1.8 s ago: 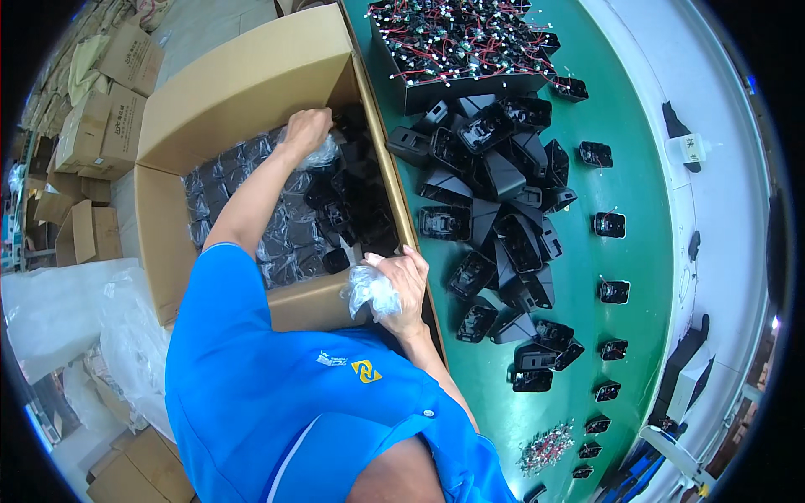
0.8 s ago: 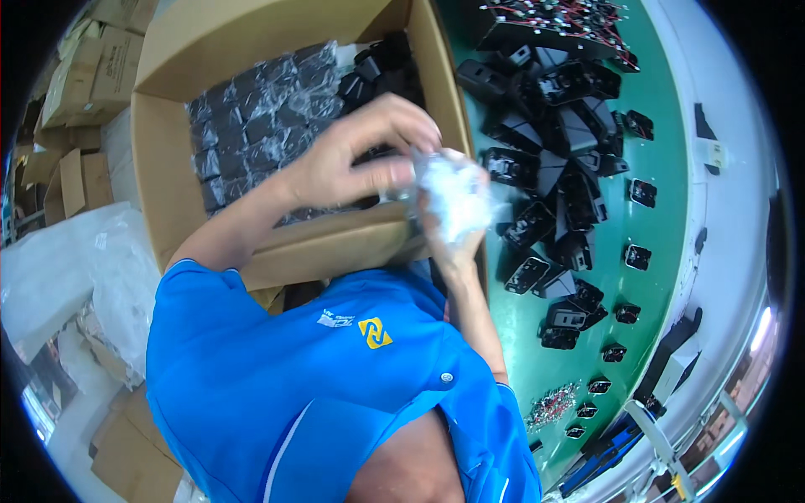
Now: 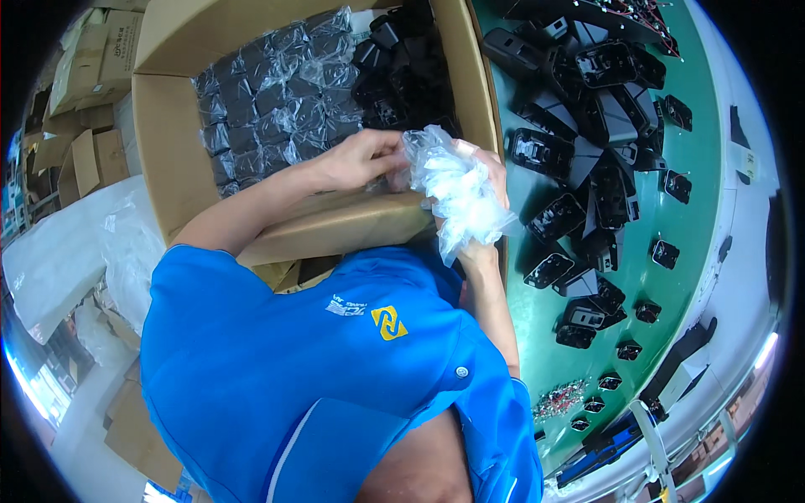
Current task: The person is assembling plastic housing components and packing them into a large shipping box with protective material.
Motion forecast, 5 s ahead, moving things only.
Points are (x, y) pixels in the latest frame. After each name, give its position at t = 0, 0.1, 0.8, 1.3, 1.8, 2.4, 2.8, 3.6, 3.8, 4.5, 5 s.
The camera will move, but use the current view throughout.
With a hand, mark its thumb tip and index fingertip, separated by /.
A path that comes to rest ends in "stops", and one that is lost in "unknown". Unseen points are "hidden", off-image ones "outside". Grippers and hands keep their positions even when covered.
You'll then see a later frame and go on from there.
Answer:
wad of clear plastic bags: (458, 192) (456, 192) (450, 195) (445, 193) (428, 190) (439, 195) (439, 192) (436, 191) (436, 189) (433, 189) (429, 190)
small bunch of clear plastic bags: hidden (379, 164) (353, 132) (350, 130) (347, 129) (356, 107) (324, 112) (340, 120) (355, 118) (338, 83) (340, 67)
left hand: (395, 170)/(396, 165) (394, 145)/(395, 141) (367, 138)/(367, 133) (350, 117)/(349, 111) (364, 114)/(360, 112) (350, 102)/(348, 102) (323, 92)/(325, 90) (359, 91)/(354, 87) (365, 91)/(359, 93) (349, 53)/(350, 47) (342, 35)/(340, 33)
right hand: (418, 185)/(451, 144) (418, 183)/(449, 142) (420, 180)/(445, 147) (421, 180)/(444, 149) (417, 180)/(435, 147) stops

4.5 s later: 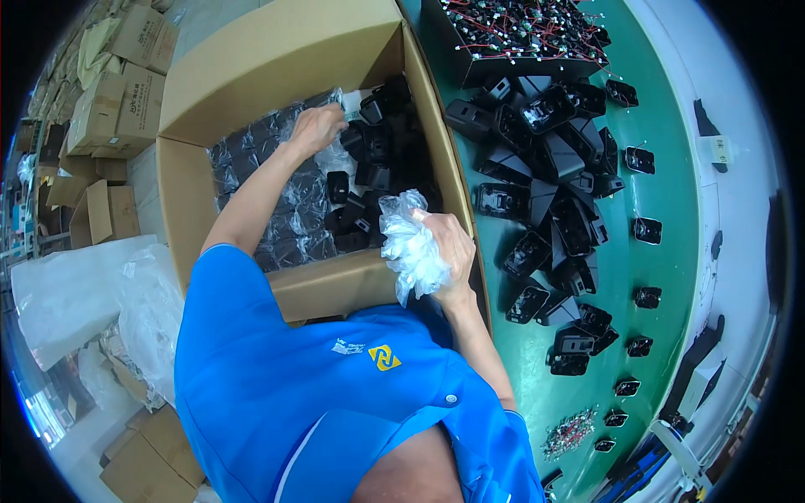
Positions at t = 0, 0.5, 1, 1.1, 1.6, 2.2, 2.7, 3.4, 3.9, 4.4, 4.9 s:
wad of clear plastic bags: (413, 245) (410, 246) (409, 244) (410, 245) (450, 236) (450, 226) (437, 234) (435, 234) (430, 234) stops
small bunch of clear plastic bags: (333, 156) (334, 141) (346, 134) (354, 139) (416, 209) hidden hidden hidden hidden hidden hidden
small bunch of clear plastic bags: hidden hidden hidden hidden hidden hidden hidden hidden (315, 229) (294, 216) (312, 201)
left hand: (341, 128)/(341, 122) (334, 111)/(332, 110) (350, 103)/(344, 111) (357, 109)/(346, 120) (454, 200)/(459, 207) (331, 253)/(336, 247) (358, 245)/(359, 241) (316, 220)/(323, 207) (341, 202)/(341, 201) (313, 192)/(316, 174) (320, 195)/(324, 179)
right hand: (403, 235)/(413, 212) (402, 236)/(411, 212) (401, 233)/(412, 206) (401, 232)/(414, 202) (401, 257)/(446, 191) (415, 241)/(445, 202) (410, 246)/(430, 192) (404, 252)/(438, 191) (403, 247)/(425, 195) (400, 249)/(421, 196) (399, 244)/(416, 197)

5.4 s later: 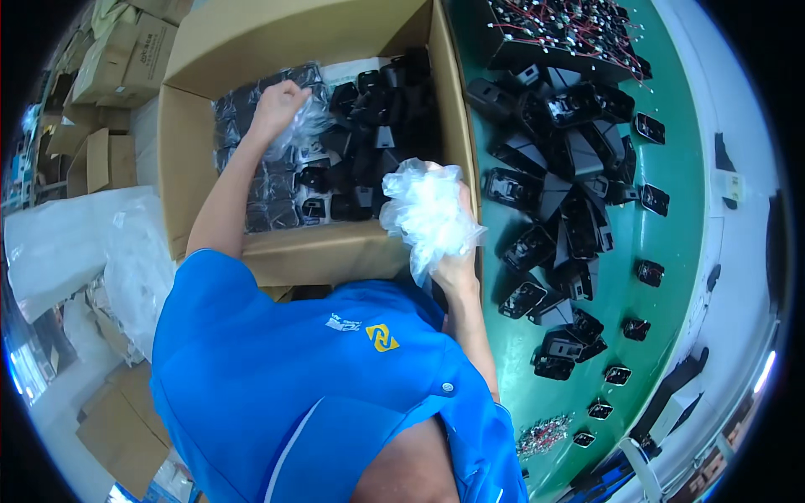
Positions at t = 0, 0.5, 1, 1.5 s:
small bunch of clear plastic bags: (302, 128) (300, 153) (325, 122) (306, 129)
left hand: (305, 107)/(306, 106) (316, 127)/(327, 117) (328, 99)/(334, 92) (320, 99)/(318, 88)

